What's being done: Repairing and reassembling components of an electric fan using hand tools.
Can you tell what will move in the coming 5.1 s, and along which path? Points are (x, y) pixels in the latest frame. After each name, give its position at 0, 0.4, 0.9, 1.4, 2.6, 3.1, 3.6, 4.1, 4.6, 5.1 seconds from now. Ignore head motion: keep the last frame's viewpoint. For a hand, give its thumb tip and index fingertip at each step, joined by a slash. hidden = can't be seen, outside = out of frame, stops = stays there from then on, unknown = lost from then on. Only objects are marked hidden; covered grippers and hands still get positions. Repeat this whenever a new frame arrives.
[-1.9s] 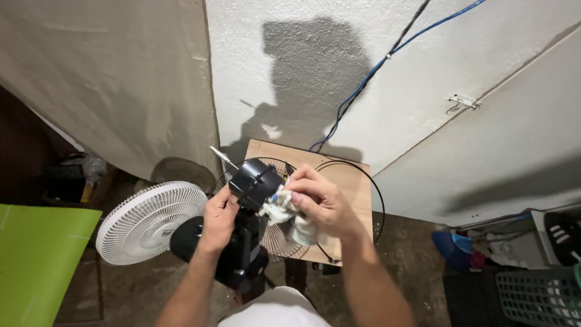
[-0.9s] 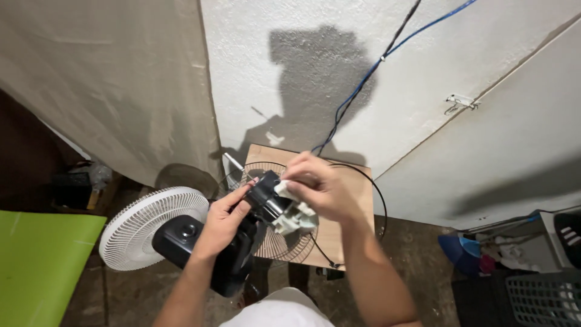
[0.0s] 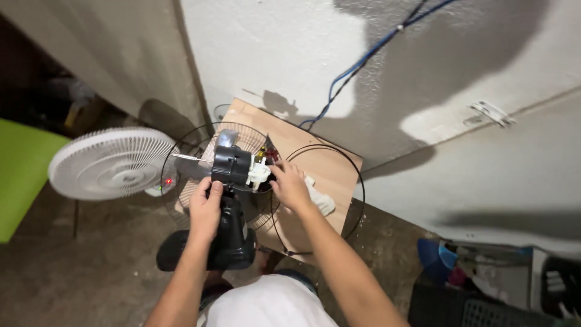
black fan stand with motor: (229, 213) (222, 223) (207, 203) (196, 211) (244, 211) (268, 233) (263, 244) (216, 239) (184, 228) (182, 208)
round black vented motor cover: (264, 175) (265, 177) (262, 151) (232, 149) (297, 160) (332, 187) (313, 207) (313, 202) stops
black wire fan grille: (222, 180) (222, 180) (222, 180) (222, 180) (222, 180) (222, 180) (222, 180) (225, 181) (226, 177) (274, 171)
grey five-blade fan propeller: (216, 165) (216, 165) (216, 165) (216, 165) (216, 165) (216, 165) (216, 165) (226, 179) (227, 173) (276, 163)
black cup-shaped motor housing: (267, 181) (267, 181) (267, 181) (267, 181) (267, 181) (267, 181) (267, 181) (261, 186) (265, 184) (315, 191)
left hand: (220, 181)/(226, 184) (205, 194)/(211, 189) (188, 173)/(196, 175) (182, 181)/(186, 178) (237, 177)/(221, 159) (265, 206)/(247, 180) (256, 215)/(240, 195) (205, 212)/(192, 196) (174, 195)/(165, 178) (179, 181)/(169, 163)
right hand: (272, 184)/(269, 168) (273, 177)/(270, 172) (280, 148)/(281, 143) (243, 144)/(245, 133) (296, 184)/(305, 154) (340, 191)/(338, 179) (300, 223)/(310, 198) (269, 215)/(269, 206) (269, 217)/(270, 209) (306, 222)/(310, 215)

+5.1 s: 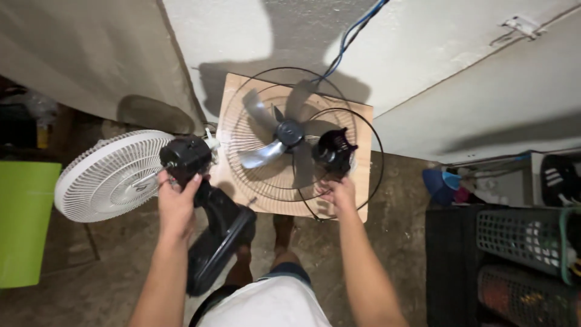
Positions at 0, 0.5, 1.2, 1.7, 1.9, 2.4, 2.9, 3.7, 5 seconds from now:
black fan stand with motor: (211, 204) (226, 173) (233, 155) (233, 159) (234, 159) (235, 159) (225, 152) stops
white cloth: (335, 154) (335, 154) (335, 154) (335, 154) (335, 154) (335, 154) (335, 154) (302, 124) (327, 164)
round black vented motor cover: (334, 162) (334, 162) (334, 162) (334, 162) (334, 162) (334, 162) (334, 162) (310, 139) (299, 164)
black wire fan grille: (290, 142) (326, 141) (327, 144) (332, 146) (333, 147) (343, 148) (382, 152) (365, 165) (339, 159)
grey five-blade fan propeller: (290, 134) (325, 139) (328, 143) (334, 144) (335, 145) (345, 146) (384, 149) (368, 162) (337, 154)
black cup-shaped motor housing: (334, 151) (371, 161) (372, 172) (377, 176) (379, 175) (387, 179) (431, 182) (413, 187) (377, 174)
left hand: (199, 178)/(182, 163) (230, 139)/(205, 122) (243, 130)/(213, 113) (237, 139)/(226, 120) (237, 137)/(226, 122) (233, 131)/(222, 117) (316, 165)/(305, 146) (312, 140)/(288, 135) (298, 161)/(276, 156)
right hand: (328, 182)/(330, 175) (357, 195)/(358, 189) (357, 204)/(355, 197) (358, 207)/(359, 200) (359, 208)/(360, 201) (366, 212)/(367, 204) (406, 213)/(406, 206) (397, 214)/(396, 211) (326, 190)/(325, 186)

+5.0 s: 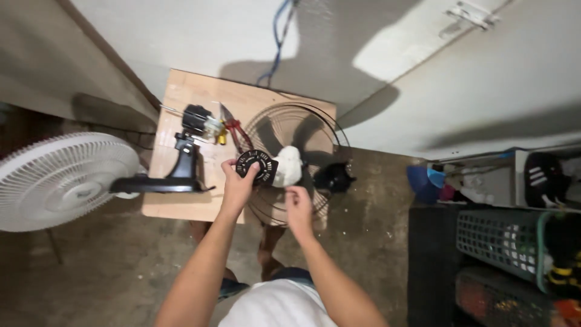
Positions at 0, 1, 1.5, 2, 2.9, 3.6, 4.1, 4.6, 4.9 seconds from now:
black fan stand with motor: (184, 156) (196, 149) (198, 165) (210, 182) (213, 197) (210, 196) (201, 203) (204, 216) (203, 209)
round black vented motor cover: (255, 167) (168, 120) (149, 109) (152, 117) (165, 129) (167, 126) (164, 137) (171, 155) (182, 149)
left hand: (256, 164)/(236, 159) (160, 119)/(154, 117) (135, 111)/(140, 108) (142, 115)/(130, 98) (140, 120)/(143, 107) (144, 117)/(143, 107) (165, 155)/(158, 134) (172, 166)/(170, 150) (182, 158)/(178, 147)
right hand: (289, 192)/(288, 188) (185, 146)/(203, 125) (188, 154)/(198, 133) (195, 170)/(199, 141) (192, 186)/(185, 167) (188, 180)/(180, 156) (184, 189)/(180, 169) (193, 200)/(191, 180) (193, 194)/(197, 167)

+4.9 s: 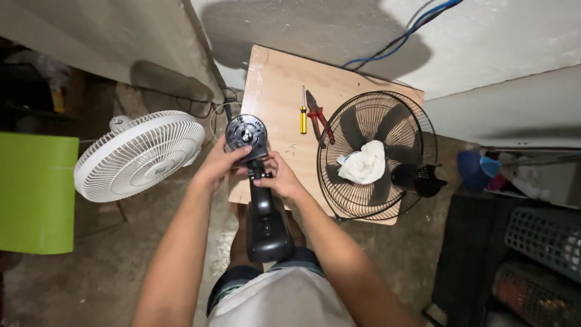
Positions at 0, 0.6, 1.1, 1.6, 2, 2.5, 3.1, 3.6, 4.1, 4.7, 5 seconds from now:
round black vented motor cover: (246, 136) (252, 132) (250, 137) (250, 139) (252, 136) (247, 135) (246, 133) (249, 134) (253, 132) (258, 131) (258, 130)
small metal screw: hidden hidden hidden hidden hidden hidden (293, 144) (292, 143) (258, 146) (284, 150) (283, 151)
left hand: (249, 149)/(240, 133) (251, 146)/(237, 129) (266, 171)/(240, 139) (265, 169)/(244, 143) (266, 170)/(242, 142) (260, 161)/(241, 142) (263, 165)/(243, 140) stops
right hand: (255, 185)/(259, 156) (267, 156)/(267, 147) (267, 150)/(263, 154) (265, 150)/(264, 152) (266, 149)/(265, 155) (294, 146)/(292, 144) (293, 143)/(292, 140) (285, 143)/(288, 141) (258, 152)/(262, 147) (285, 153)/(290, 147) (286, 150)/(283, 147)

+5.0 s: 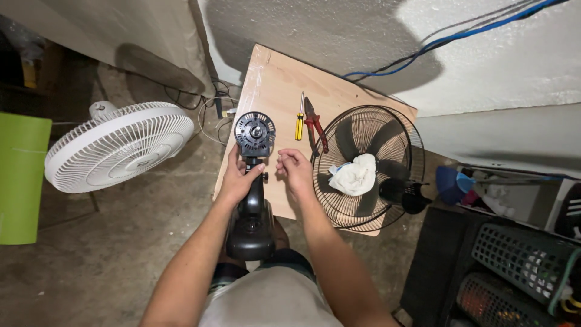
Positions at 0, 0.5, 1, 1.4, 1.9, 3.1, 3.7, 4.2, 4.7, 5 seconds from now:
black fan stand with motor: (252, 195) (254, 192) (257, 182) (255, 179) (256, 183) (252, 169) (231, 152) (209, 104) (213, 104) (214, 100)
round black vented motor cover: (255, 133) (251, 131) (258, 117) (257, 114) (260, 122) (261, 108) (277, 113) (278, 114) (286, 110) (285, 107)
small metal screw: (280, 156) (280, 156) (281, 155) (281, 155) (268, 136) hidden hidden hidden hidden hidden
left hand: (262, 167)/(239, 143) (261, 165)/(260, 164) (267, 157)/(263, 148) (265, 152)/(262, 147) (268, 157)/(265, 154) (265, 146)/(234, 111) (256, 151)/(249, 132) (236, 121)/(247, 104) (250, 128)/(261, 93) (279, 143)/(282, 91)
right hand: (283, 156)/(280, 152) (280, 173)/(281, 170) (279, 173)/(281, 171) (279, 157)/(283, 154) (271, 136)/(269, 134) (287, 120)/(287, 115) (288, 120)/(286, 117) (283, 124)/(282, 119) (282, 121)/(280, 113) (279, 120)/(278, 112)

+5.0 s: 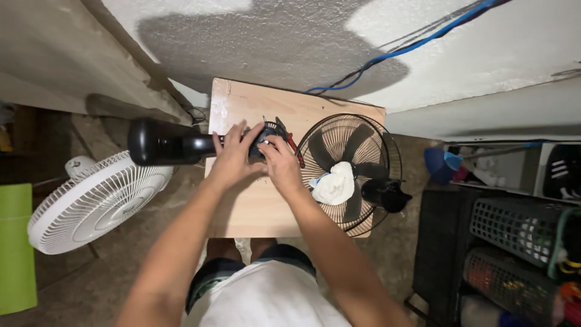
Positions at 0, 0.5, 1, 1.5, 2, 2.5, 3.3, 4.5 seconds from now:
left hand: (266, 172)/(260, 124) (265, 151)/(261, 129) (261, 151)/(260, 130) (267, 169)/(247, 118) (265, 169)/(255, 123) stops
right hand: (262, 152)/(260, 145) (269, 152)/(264, 148) (280, 138)/(279, 134) (281, 134)/(281, 132) (279, 141)/(278, 139) (279, 141)/(279, 139) (280, 144)/(280, 142) (271, 145)/(272, 139)

